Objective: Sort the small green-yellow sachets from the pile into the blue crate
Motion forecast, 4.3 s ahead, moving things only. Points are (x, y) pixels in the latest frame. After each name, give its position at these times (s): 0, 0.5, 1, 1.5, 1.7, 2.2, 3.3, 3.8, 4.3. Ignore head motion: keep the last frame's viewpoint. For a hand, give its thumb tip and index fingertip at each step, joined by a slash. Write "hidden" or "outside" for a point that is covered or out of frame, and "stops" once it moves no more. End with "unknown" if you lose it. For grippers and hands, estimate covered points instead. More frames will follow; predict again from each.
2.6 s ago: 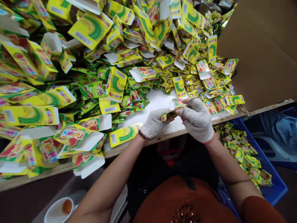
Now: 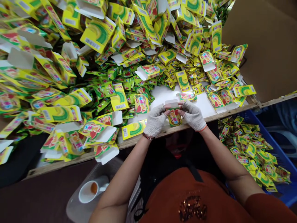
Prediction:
yellow-green watermelon carton: (174, 116) (172, 116) (171, 117) (169, 119) (192, 113) hidden hidden hidden hidden
bunch of green-yellow sachets: hidden hidden hidden hidden hidden hidden (174, 89) (190, 85) (181, 92)
left hand: (170, 111)/(171, 109) (170, 110)/(168, 107) (166, 107)/(166, 110) (164, 115)/(166, 114) (166, 105)/(166, 104) (173, 90)/(174, 84) (172, 90)/(172, 90) (174, 94)/(173, 91) (180, 90)/(176, 90)
right hand: (177, 111)/(176, 105) (174, 108)/(174, 103) (171, 107)/(169, 108) (169, 113)/(168, 114) (198, 98)/(189, 102) (196, 88)/(198, 81) (182, 87)/(181, 84) (189, 82)/(189, 84) (183, 86)/(183, 87)

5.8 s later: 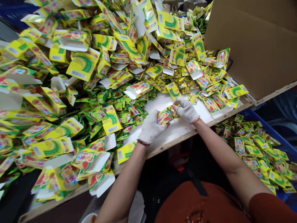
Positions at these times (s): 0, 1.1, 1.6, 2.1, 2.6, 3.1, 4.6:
yellow-green watermelon carton: (164, 118) (167, 120) (166, 117) (166, 119) (170, 128) (168, 130) hidden
left hand: (168, 123)/(161, 117) (167, 123)/(163, 114) (167, 121)/(161, 113) (170, 122)/(164, 114) (168, 127)/(164, 119) (164, 123)/(161, 117) (143, 119)/(142, 120)
right hand: (173, 105)/(174, 105) (173, 118)/(170, 120) (176, 111)/(174, 109) (165, 120)/(170, 120) (176, 118)/(176, 113) (168, 120)/(168, 114) (190, 97)/(191, 100)

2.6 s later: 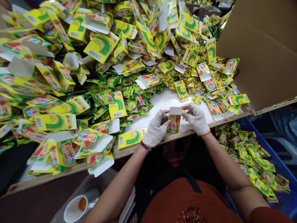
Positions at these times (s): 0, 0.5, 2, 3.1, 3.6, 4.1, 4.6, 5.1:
yellow-green watermelon carton: (131, 138) (131, 138) (131, 138) (131, 138) (131, 138) (141, 137) (163, 119) (167, 118)
bunch of green-yellow sachets: hidden hidden hidden (172, 109) (172, 110) (174, 117) (180, 113) (187, 109)
left hand: (172, 121)/(169, 113) (170, 117)/(166, 110) (148, 110)/(147, 111) (167, 106)/(164, 107) (170, 109)/(166, 109) (142, 136)/(143, 130) (160, 114)/(156, 112) (167, 128)/(168, 111)
right hand: (181, 114)/(181, 110) (173, 115)/(173, 109) (197, 96)/(196, 100) (172, 110)/(177, 110) (170, 111)/(175, 109) (171, 115)/(174, 113) (183, 108)/(182, 109) (188, 106)/(187, 106)

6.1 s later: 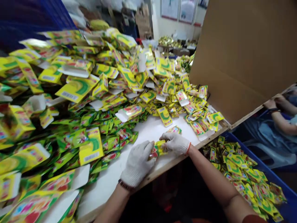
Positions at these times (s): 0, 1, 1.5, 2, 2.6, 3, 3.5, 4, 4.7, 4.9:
yellow-green watermelon carton: (155, 151) (156, 150) (158, 152) (159, 155) (158, 156) (157, 157) (162, 150) hidden hidden hidden
left hand: (153, 153)/(156, 144) (157, 150)/(155, 137) (156, 148)/(152, 139) (157, 149)/(155, 145) (154, 147)/(152, 145) (151, 146)/(152, 149) (150, 146)/(150, 143) (134, 137)/(132, 136) (152, 139)/(146, 138) (156, 139)/(150, 137)
right hand: (163, 147)/(161, 146) (155, 153)/(154, 153) (162, 142)/(161, 142) (161, 144)/(162, 142) (158, 145)/(157, 143) (156, 143)/(158, 147) (167, 138)/(165, 138) (177, 116)/(176, 113) (158, 140)/(163, 144) (159, 138)/(164, 143)

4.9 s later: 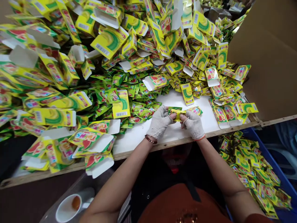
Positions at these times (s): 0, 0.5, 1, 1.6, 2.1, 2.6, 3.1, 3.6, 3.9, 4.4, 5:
yellow-green watermelon carton: (121, 104) (119, 110) (165, 123) (168, 119) (172, 121) (174, 122) (172, 119) (176, 124) (176, 128) stops
bunch of green-yellow sachets: (176, 114) (179, 118) (181, 119) (185, 115) (181, 119) (182, 121) hidden hidden hidden hidden hidden
left hand: (177, 114)/(170, 110) (152, 108)/(145, 106) (166, 121)/(170, 121) (170, 125)/(169, 115) (170, 126)/(172, 115) (170, 128)/(175, 115) (173, 125)/(172, 112) (177, 124)/(173, 114) (175, 121)/(173, 116) (172, 118)/(171, 121) (171, 121)/(171, 123)
right hand: (179, 114)/(182, 120) (179, 117)/(178, 115) (182, 117)/(179, 111) (185, 112)/(185, 111) (182, 119)/(180, 117) (182, 120)/(184, 122) (176, 122)/(174, 123) (181, 117)/(181, 115) (178, 117)/(180, 117) (175, 119)/(175, 118) (176, 119)/(178, 123)

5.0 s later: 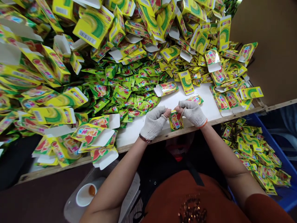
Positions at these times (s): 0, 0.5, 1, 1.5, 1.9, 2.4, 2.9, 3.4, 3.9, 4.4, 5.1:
yellow-green watermelon carton: (175, 120) (215, 116) hidden hidden hidden hidden hidden hidden hidden hidden hidden
yellow-green watermelon carton: (167, 89) (167, 89) (167, 89) (167, 89) (167, 89) (175, 94) (187, 107) (176, 108) (176, 110) stops
bunch of green-yellow sachets: hidden hidden (170, 102) (177, 108) (177, 109) (194, 98) (201, 96) (189, 101) (184, 107) hidden hidden
left hand: (171, 112)/(171, 114) (151, 107)/(148, 103) (170, 105)/(165, 97) (174, 104)/(171, 103) (179, 107)/(175, 104) (167, 93)/(166, 89) (181, 111)/(184, 105) (178, 112)/(173, 105) (175, 114)/(174, 105) (174, 114)/(175, 102) (178, 109)/(170, 98)
right hand: (176, 109)/(178, 114) (203, 97)/(193, 102) (197, 84)/(194, 78) (181, 107)/(187, 110) (178, 104)/(183, 105) (195, 94)/(197, 91) (202, 90)/(201, 94) (188, 99)/(189, 96) (182, 104)/(184, 108) (182, 113)/(181, 115) (183, 103)/(184, 100)

